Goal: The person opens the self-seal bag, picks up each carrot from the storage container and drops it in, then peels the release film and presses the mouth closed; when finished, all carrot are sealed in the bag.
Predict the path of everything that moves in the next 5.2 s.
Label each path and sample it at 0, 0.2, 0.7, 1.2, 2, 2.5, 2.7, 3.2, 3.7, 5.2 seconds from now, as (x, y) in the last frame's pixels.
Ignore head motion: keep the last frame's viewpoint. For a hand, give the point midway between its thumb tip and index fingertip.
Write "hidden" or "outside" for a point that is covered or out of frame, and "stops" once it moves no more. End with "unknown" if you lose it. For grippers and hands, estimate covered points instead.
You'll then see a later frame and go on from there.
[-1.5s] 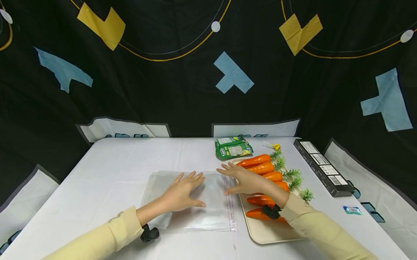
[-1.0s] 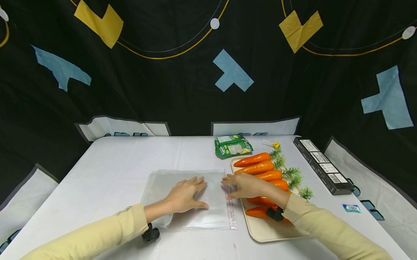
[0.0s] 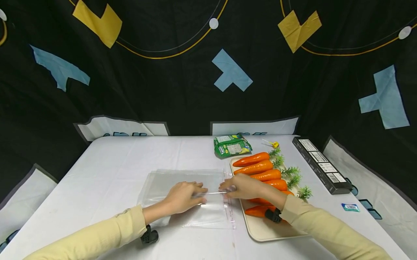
left hand: (202, 194) (202, 193) (207, 190) (206, 187) (206, 179) (205, 174) (205, 175) (204, 173) (203, 174) (203, 179)
right hand: (217, 193) (217, 191) (217, 191) (216, 186) (215, 183) (220, 184) (218, 180) (211, 193) (214, 193) (226, 186)

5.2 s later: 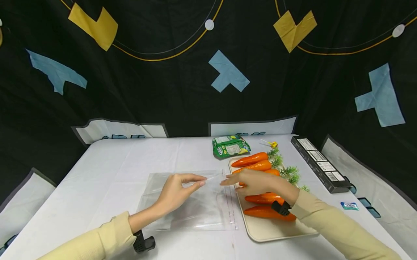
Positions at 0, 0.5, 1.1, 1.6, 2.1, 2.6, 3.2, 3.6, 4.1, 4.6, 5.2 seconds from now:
orange carrot with green top: (251, 160) (251, 160) (251, 160) (251, 160) (251, 160) (250, 159) (251, 158) (251, 158) (254, 153) (253, 150) (253, 166)
right hand: (224, 187) (238, 168) (249, 156) (255, 153) (256, 154) (256, 155) (256, 155) (256, 155) (259, 150) (259, 148) (261, 163)

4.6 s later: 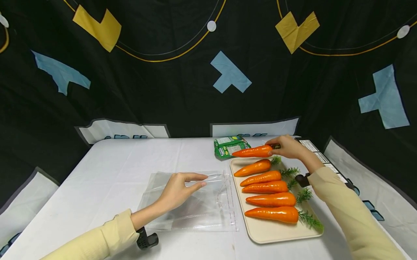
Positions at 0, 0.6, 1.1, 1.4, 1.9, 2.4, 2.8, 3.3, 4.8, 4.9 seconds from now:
orange carrot with green top: (254, 152) (254, 167) (245, 183) (234, 190) (220, 188) (208, 188) (203, 187) (201, 193) stops
right hand: (261, 149) (262, 164) (254, 179) (242, 186) (228, 184) (216, 186) (211, 185) (209, 185) (220, 181) (222, 179)

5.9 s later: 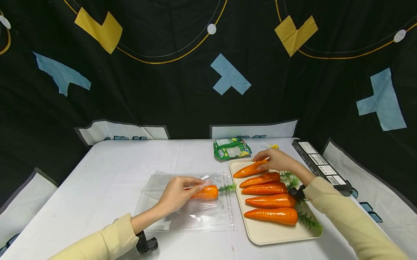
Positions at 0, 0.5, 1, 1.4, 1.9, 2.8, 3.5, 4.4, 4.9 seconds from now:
orange carrot with green top: (252, 169) (252, 169) (252, 169) (253, 170) (253, 167) (248, 173) (231, 186) (212, 197) (208, 199)
right hand: (250, 164) (254, 164) (255, 165) (256, 165) (256, 163) (253, 168) (237, 182) (215, 194) (212, 196)

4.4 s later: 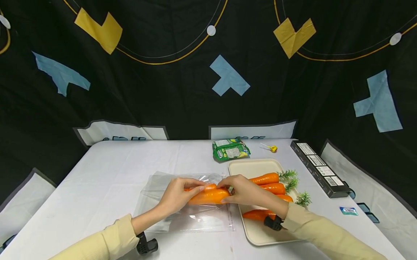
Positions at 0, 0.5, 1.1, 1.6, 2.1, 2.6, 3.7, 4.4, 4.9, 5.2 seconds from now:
orange carrot with green top: (211, 197) (207, 199) (204, 199) (196, 199) (196, 199) stops
left hand: (201, 186) (201, 187) (201, 187) (201, 187) (200, 185) (200, 181) (201, 183) (190, 173) (195, 172) (198, 174)
right hand: (214, 194) (211, 197) (216, 194) (207, 194) (212, 191) (219, 200) (219, 200) (215, 202) (218, 203) (219, 206)

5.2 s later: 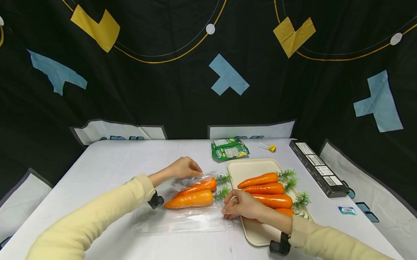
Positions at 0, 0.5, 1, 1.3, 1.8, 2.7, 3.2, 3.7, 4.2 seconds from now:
clear self-seal plastic bag: (185, 196) (185, 196) (185, 197) (185, 196) (185, 189) (202, 172) (205, 165) stops
orange carrot with green top: (199, 187) (199, 188) (198, 189) (199, 190) (202, 186) (208, 180) (210, 179) (206, 183) (206, 183)
orange carrot with green top: (192, 199) (192, 200) (192, 202) (193, 204) (198, 202) (221, 182) (226, 179) (224, 183) (223, 182)
left hand: (197, 174) (197, 175) (195, 175) (193, 173) (184, 166) (176, 151) (173, 149) (172, 153) (175, 150)
right hand: (218, 206) (217, 207) (215, 203) (218, 202) (223, 192) (239, 147) (243, 132) (239, 136) (238, 134)

